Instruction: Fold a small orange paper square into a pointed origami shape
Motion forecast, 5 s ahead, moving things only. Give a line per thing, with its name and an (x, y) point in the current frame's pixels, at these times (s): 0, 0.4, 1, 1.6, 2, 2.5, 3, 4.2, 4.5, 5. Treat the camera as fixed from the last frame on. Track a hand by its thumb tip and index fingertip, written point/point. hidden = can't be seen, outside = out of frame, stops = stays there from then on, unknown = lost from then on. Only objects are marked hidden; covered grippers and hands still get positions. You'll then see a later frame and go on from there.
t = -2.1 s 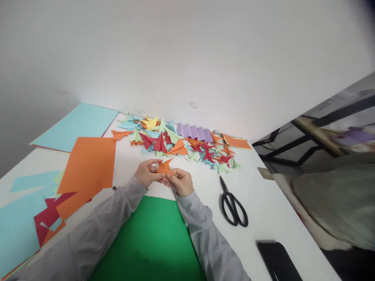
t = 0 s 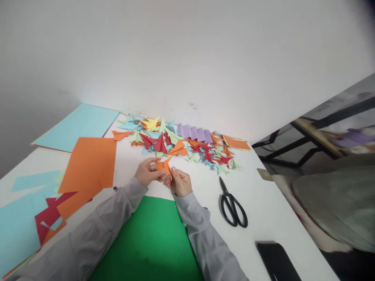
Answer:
small orange origami piece: (163, 166) (163, 168) (164, 177) (166, 174) (165, 169) (160, 161) (163, 165) stops
left hand: (167, 171)/(162, 159) (170, 175)/(163, 160) (169, 184)/(168, 164) (169, 178)/(164, 159) (167, 171)/(158, 155) (161, 164)/(150, 154) (162, 163)/(154, 157) (165, 172)/(164, 168) (166, 174)/(167, 166) (167, 171)/(165, 171)
right hand: (172, 167)/(167, 180) (171, 168)/(167, 182) (167, 173)/(162, 182) (168, 171)/(165, 183) (177, 166)/(170, 175) (164, 177)/(165, 167) (161, 177)/(163, 168) (166, 174)/(167, 166) (166, 174)/(166, 169) (168, 171)/(167, 172)

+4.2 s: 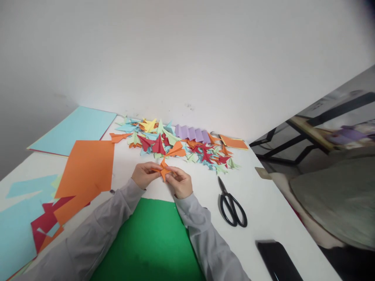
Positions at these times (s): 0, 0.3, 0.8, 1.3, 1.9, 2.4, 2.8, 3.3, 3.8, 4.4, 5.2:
small orange origami piece: (164, 169) (163, 171) (163, 168) (163, 168) (163, 171) (166, 180) (165, 184) (166, 186) (167, 185) (166, 187) (163, 172)
left hand: (164, 173)/(163, 170) (165, 176)/(166, 167) (165, 173)/(164, 172) (166, 173)/(155, 172) (165, 177)/(155, 174) (166, 181)/(159, 177) (168, 182)/(160, 176) (168, 185)/(160, 176) (167, 185)/(160, 176) (167, 186)/(160, 176) (166, 177)/(158, 168)
right hand: (165, 175)/(165, 168) (165, 175)/(165, 171) (167, 173)/(165, 174) (166, 171)/(169, 167) (163, 174)/(164, 170) (168, 172)/(167, 177) (163, 175)/(167, 181) (165, 174)/(169, 184) (170, 170)/(168, 183) (168, 172)/(168, 185) (163, 176)/(165, 180)

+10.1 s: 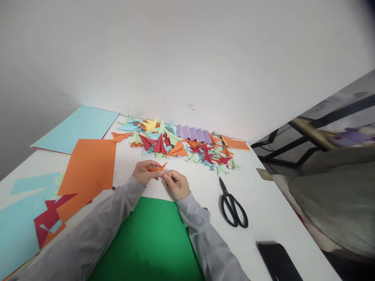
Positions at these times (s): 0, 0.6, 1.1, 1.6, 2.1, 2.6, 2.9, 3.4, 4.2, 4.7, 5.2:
small orange origami piece: (161, 169) (163, 171) (163, 168) (166, 166) (167, 166) (162, 165) (162, 166) (166, 168) (167, 168) (168, 182) (169, 180)
left hand: (165, 172)/(161, 168) (164, 165)/(161, 164) (161, 159)/(162, 156) (163, 165)/(161, 162) (151, 154)/(155, 153) (163, 166)/(159, 162) (163, 167)/(159, 163) (168, 172)/(161, 163) (169, 173)/(164, 169) (168, 179)/(162, 171) (171, 181)/(167, 172)
right hand: (164, 175)/(165, 182) (169, 169)/(162, 179) (165, 171)/(165, 178) (167, 170)/(165, 175) (168, 170)/(167, 175) (173, 167)/(166, 174) (170, 168)/(169, 181) (165, 174)/(169, 167) (167, 171)/(169, 171) (165, 174)/(169, 178) (171, 170)/(171, 178)

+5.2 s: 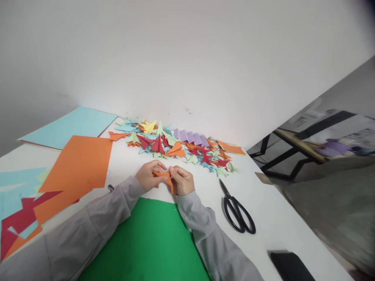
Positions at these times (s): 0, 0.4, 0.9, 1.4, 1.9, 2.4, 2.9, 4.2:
small orange origami piece: (168, 178) (165, 171) (164, 168) (165, 166) (167, 165) (166, 167) stops
left hand: (170, 179)/(165, 170) (168, 172)/(162, 166) (166, 166)/(165, 163) (163, 161)/(161, 158) (166, 166)/(162, 156) (165, 171)/(165, 163) (167, 174)/(163, 170) (168, 172)/(164, 170)
right hand: (170, 167)/(170, 177) (171, 166)/(168, 173) (167, 168)/(168, 174) (170, 166)/(171, 172) (170, 167)/(171, 170) (170, 166)/(170, 172) (170, 167)/(170, 167) (165, 173)/(167, 168)

